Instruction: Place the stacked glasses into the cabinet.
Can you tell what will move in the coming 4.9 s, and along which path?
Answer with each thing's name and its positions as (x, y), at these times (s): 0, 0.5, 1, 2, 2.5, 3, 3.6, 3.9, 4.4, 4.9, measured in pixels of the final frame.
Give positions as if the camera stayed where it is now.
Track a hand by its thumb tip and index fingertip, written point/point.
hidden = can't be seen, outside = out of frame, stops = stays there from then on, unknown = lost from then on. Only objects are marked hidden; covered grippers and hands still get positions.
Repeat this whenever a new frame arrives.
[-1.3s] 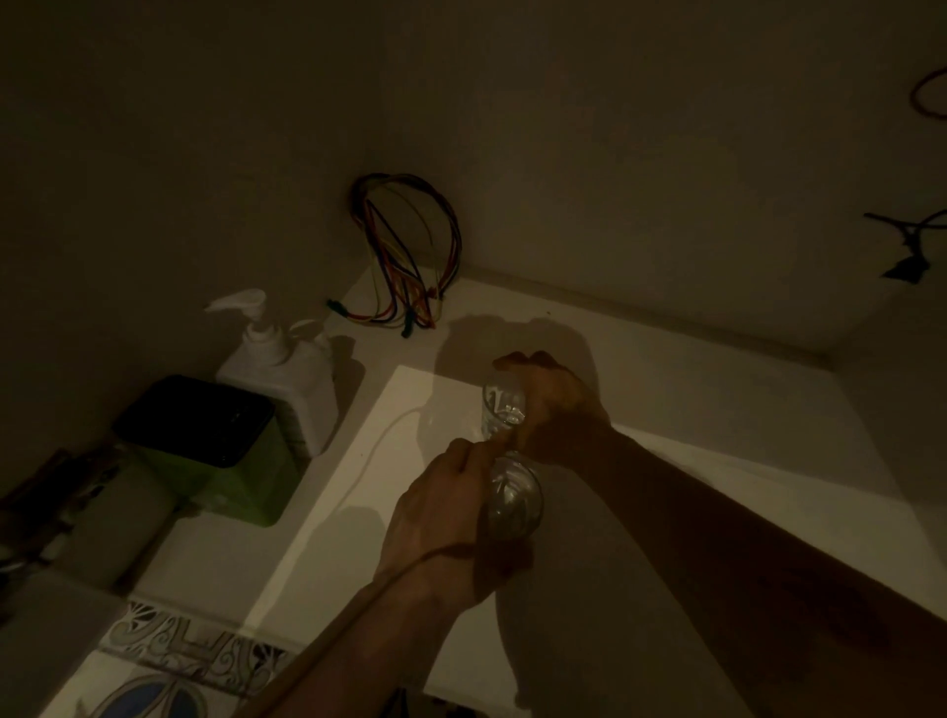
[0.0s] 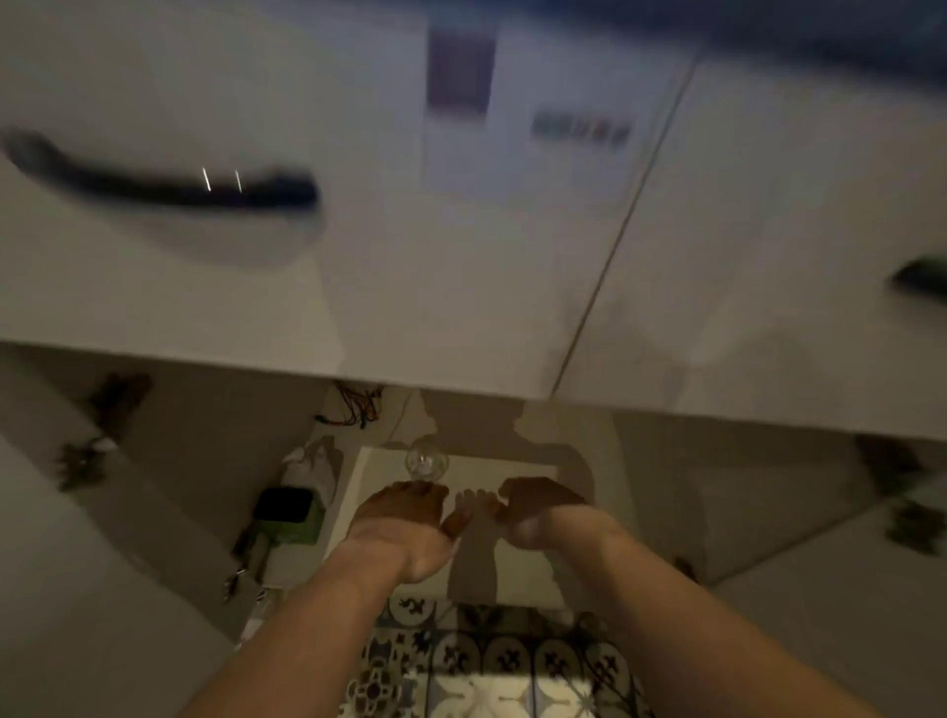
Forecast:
clear faceted glass tumbler: hidden outside outside outside outside hidden hidden outside (493, 600) (478, 532)
tall clear glass tumbler: hidden outside outside outside outside hidden (876, 388) (589, 558) (524, 529) (491, 466)
left hand: (470, 507)/(447, 484) (630, 285)/(550, 334) unknown
right hand: (483, 501)/(500, 497) (825, 249)/(747, 332) unknown

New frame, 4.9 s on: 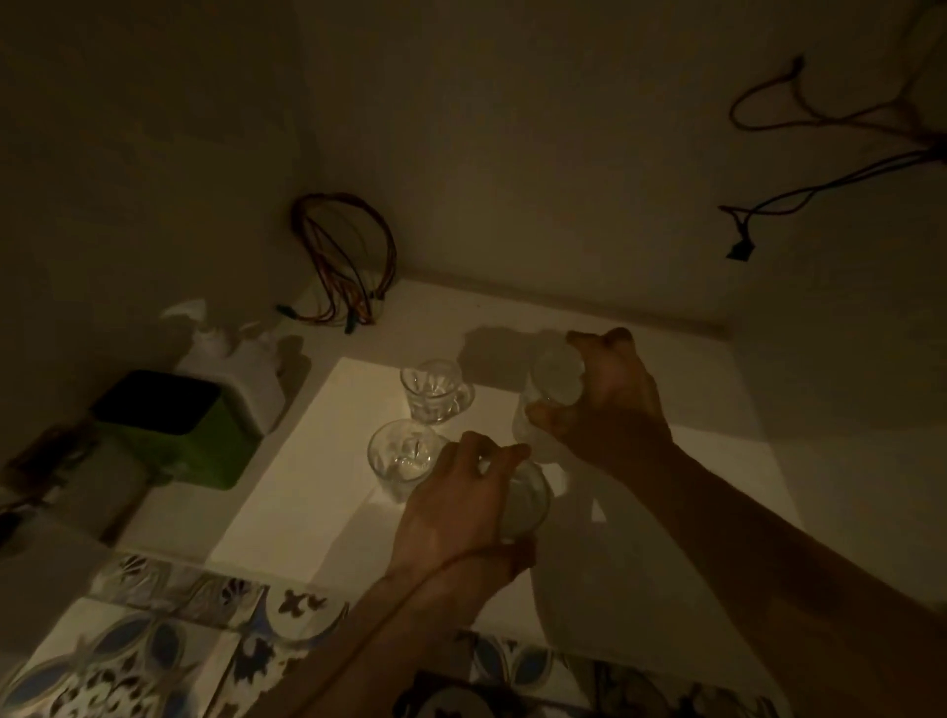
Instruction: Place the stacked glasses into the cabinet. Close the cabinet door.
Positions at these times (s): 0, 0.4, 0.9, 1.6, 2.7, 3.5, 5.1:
clear faceted glass tumbler: (518, 499) (524, 468) (521, 471) stops
tall clear glass tumbler: (550, 386) (528, 357) (502, 369) (495, 369) (516, 370) stops
left hand: (539, 541)/(536, 440) (544, 507)/(533, 410) (536, 505)/(525, 411) (535, 506)/(525, 410) (544, 493)/(483, 388) unknown
right hand: (531, 411)/(565, 344) (505, 373)/(541, 308) (480, 390)/(513, 325) (474, 388)/(512, 329) (595, 384)/(622, 387) unknown

